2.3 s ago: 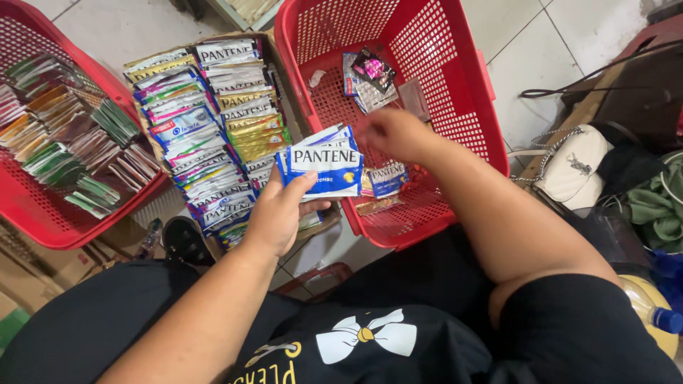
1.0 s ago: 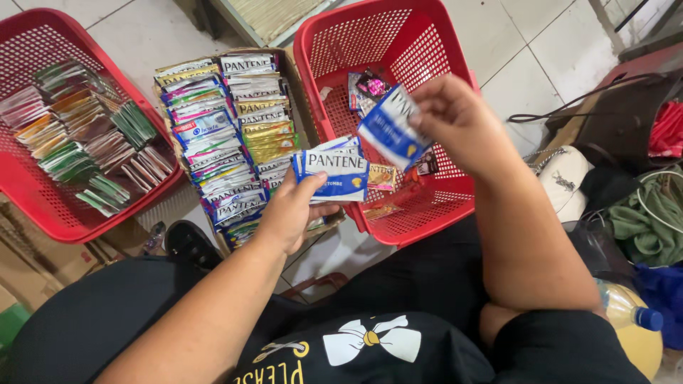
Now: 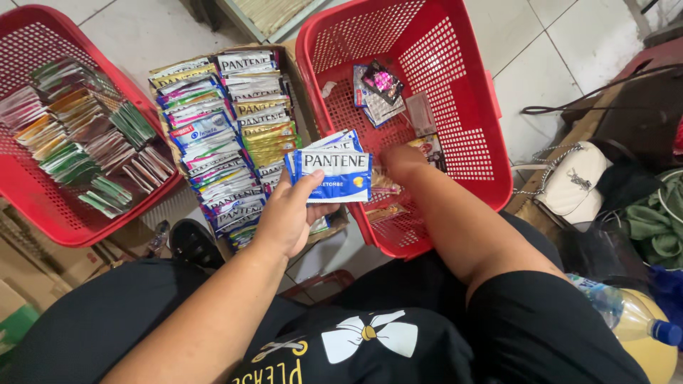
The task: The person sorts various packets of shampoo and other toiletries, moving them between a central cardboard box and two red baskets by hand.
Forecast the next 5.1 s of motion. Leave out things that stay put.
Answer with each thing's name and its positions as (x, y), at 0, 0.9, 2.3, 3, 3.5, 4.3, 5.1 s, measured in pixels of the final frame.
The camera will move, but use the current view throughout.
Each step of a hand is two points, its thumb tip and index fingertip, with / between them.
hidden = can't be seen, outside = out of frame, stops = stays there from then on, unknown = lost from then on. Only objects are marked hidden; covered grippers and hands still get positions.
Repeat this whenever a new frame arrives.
stack of blue Pantene sachets: (328, 169) (341, 180) (316, 159) (310, 156) (327, 183) (244, 195) hidden
blue and white Pantene sachet: (335, 175) (347, 191) hidden hidden hidden hidden hidden
gold Pantene sachet: (383, 181) (359, 169) (327, 168) (317, 167) (330, 202) hidden hidden
silver sachet with red logo: (429, 149) (429, 149) (429, 149) (401, 94) (331, 184) (250, 206) (251, 221)
left hand: (317, 174)/(318, 157) (312, 170)/(327, 161) (312, 174)/(305, 153) (306, 171)/(298, 149) (329, 190)/(325, 167) (250, 210)/(212, 186) (246, 218)/(229, 176)
right hand: (386, 174)/(384, 161) (371, 162)/(370, 146) (395, 179)/(397, 150) (417, 89)/(435, 69) (345, 192)/(365, 145) (261, 223)/(234, 173) (270, 221)/(254, 182)

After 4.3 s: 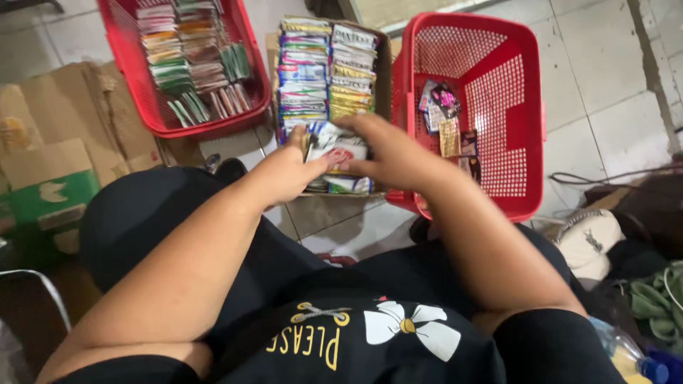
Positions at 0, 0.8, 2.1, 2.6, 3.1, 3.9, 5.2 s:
silver sachet with red logo: (339, 155) (313, 179) (316, 192) (316, 192) hidden hidden hidden
black and white Pantene sachet: (470, 170) (470, 170) hidden hidden (445, 138) (414, 184) (417, 200)
white Head & Shoulders sachet: hidden hidden hidden hidden (474, 169) hidden (420, 145)
left hand: (328, 162)/(296, 134) (302, 177)/(305, 135) (392, 237)/(425, 203) (387, 240)/(414, 214) (406, 170)/(400, 126) (414, 183)/(418, 153) (403, 179)/(413, 173)
right hand: (344, 172)/(338, 122) (323, 188)/(327, 146) (455, 179)/(454, 161) (450, 200)/(458, 171) (468, 144)/(469, 137) (453, 168)/(453, 152) (432, 152)/(438, 133)

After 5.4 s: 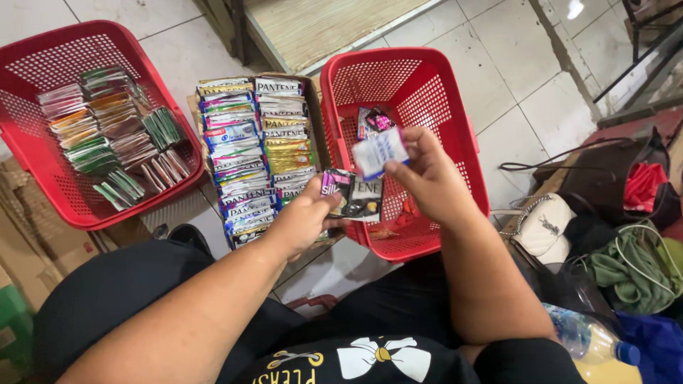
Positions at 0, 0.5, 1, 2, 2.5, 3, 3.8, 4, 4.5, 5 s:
white Head & Shoulders sachet: (379, 151) (359, 195) (349, 196) (346, 190) hidden hidden hidden hidden hidden hidden
small black and pink Sunsilk sachet: (337, 188) (333, 196) (322, 193) (317, 188) (315, 199) hidden hidden hidden hidden hidden
gold Pantene sachet: (396, 153) (396, 153) (396, 153) (376, 175) (350, 180) (338, 196) (339, 198) (338, 189) hidden hidden
black and pink Sunsilk sachet: (379, 122) (379, 122) (379, 122) (379, 122) (379, 122) (390, 119) (382, 124) (380, 126) (331, 188) (331, 175)
left hand: (338, 195)/(342, 176) (337, 202)/(346, 187) (341, 204)/(347, 199) (332, 192)/(340, 185) (307, 169)/(335, 173) (332, 206)/(338, 197) (333, 208)/(339, 200) (333, 195)/(341, 183) (304, 175)/(332, 172) (319, 177)/(329, 170)
right hand: (388, 162)/(387, 145) (371, 195)/(356, 162) (390, 151)/(388, 133) (380, 182)/(386, 155) (366, 179)/(367, 166) (392, 141)/(404, 111) (368, 168)/(365, 168) (392, 135)/(389, 123) (353, 212)/(333, 193) (361, 170)/(356, 145)

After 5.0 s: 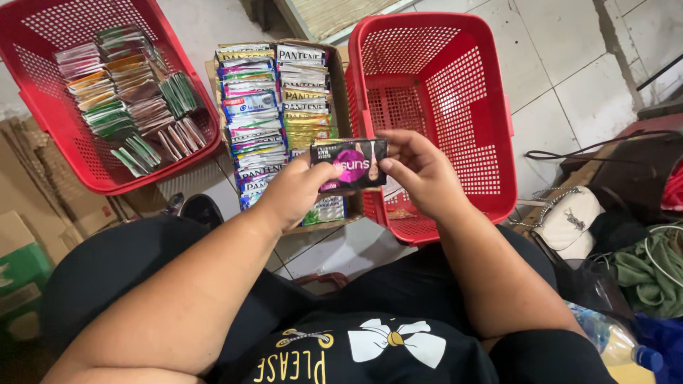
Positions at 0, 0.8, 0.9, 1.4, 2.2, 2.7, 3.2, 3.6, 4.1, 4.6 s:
black and pink Sunsilk sachet: (349, 164) (347, 157) (348, 156) (418, 112) (370, 194) (349, 165) (334, 162) (334, 160) (341, 174) hidden
black and white Pantene sachet: (393, 190) (393, 190) (393, 190) (393, 190) (393, 190) (393, 190) (393, 190) (391, 204) (394, 110) (362, 147)
left hand: (336, 167)/(348, 159) (337, 166)/(343, 148) (337, 168)/(343, 149) (330, 161)/(343, 153) (352, 190)/(370, 183) (328, 165)/(338, 161) (311, 150)/(328, 152) (311, 148)/(327, 148) (302, 146)/(335, 149) (333, 173)/(335, 155)
right hand: (383, 162)/(378, 134) (391, 143)/(386, 155) (375, 162)/(385, 157) (443, 119)/(449, 107) (374, 179)/(372, 152) (393, 196)/(389, 175) (394, 188)/(392, 178) (396, 208)/(393, 198) (389, 156)/(390, 151) (386, 191)/(378, 178)

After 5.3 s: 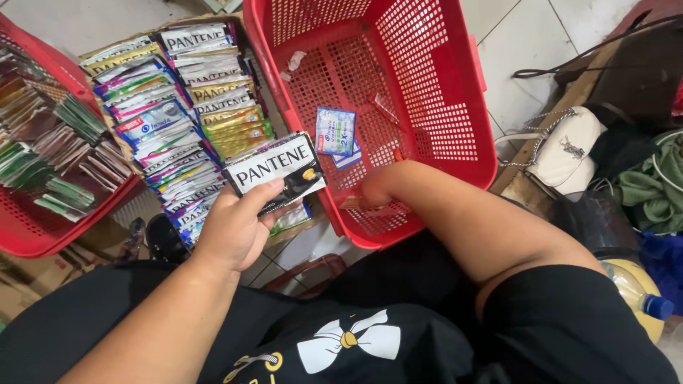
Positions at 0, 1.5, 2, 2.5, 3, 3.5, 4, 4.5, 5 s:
black and white Pantene sachet: (274, 174) (234, 222) hidden hidden hidden hidden hidden hidden hidden
gold Pantene sachet: (357, 202) (293, 183) (282, 178) (278, 173) (267, 171) (290, 186) (278, 175) (286, 169) (259, 173)
blue Head & Shoulders sachet: (335, 131) (335, 131) (335, 131) (334, 133) (309, 120) (274, 152) (283, 148) (275, 142) (252, 144)
white and green Head & Shoulders sachet: (348, 158) (348, 158) (348, 158) (348, 158) (348, 158) (355, 140) (365, 115) (379, 80) (360, 126)
left hand: (275, 184)/(282, 161) (240, 171)/(287, 167) (275, 186)/(281, 167) (268, 180)/(274, 160) (255, 178)/(266, 154) (277, 190)/(289, 167) (268, 186)/(262, 139) (276, 180)/(282, 146) (251, 181)/(247, 150)
right hand: (367, 210)/(369, 203) (318, 168)/(314, 160) (336, 117)/(341, 104) (345, 148)/(352, 131) (337, 97)/(314, 95) (317, 162)/(308, 140) (354, 159)/(343, 145) (392, 87)/(404, 74) (380, 121)/(376, 101)

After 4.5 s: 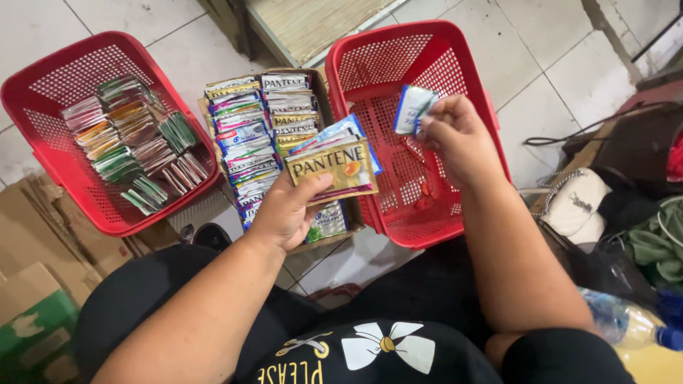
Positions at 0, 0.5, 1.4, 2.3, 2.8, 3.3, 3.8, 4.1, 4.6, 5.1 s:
gold Pantene sachet: (332, 172) (306, 175) (337, 226) hidden hidden hidden hidden hidden hidden hidden
blue Head & Shoulders sachet: (336, 140) (312, 146) hidden hidden (292, 184) (303, 177) (303, 177) (303, 177) hidden hidden
white and green Head & Shoulders sachet: (415, 111) (397, 143) (338, 201) (302, 202) (297, 203) (305, 201) (313, 205) (313, 205) hidden hidden
left hand: (324, 178)/(331, 153) (300, 180)/(298, 156) (322, 196)/(326, 181) (304, 221)/(293, 186) (292, 215)/(283, 180) (288, 207)/(286, 178) (291, 216)/(287, 179) (296, 215)/(296, 176) (311, 213)/(305, 171) (335, 200)/(312, 158)
right hand: (423, 120)/(434, 110) (412, 143)/(410, 128) (339, 197)/(341, 173) (311, 200)/(296, 175) (318, 210)/(308, 176) (329, 251)/(314, 207) (325, 255)/(316, 223) (325, 252)/(319, 210) (326, 241)/(325, 194) (352, 250)/(344, 217)

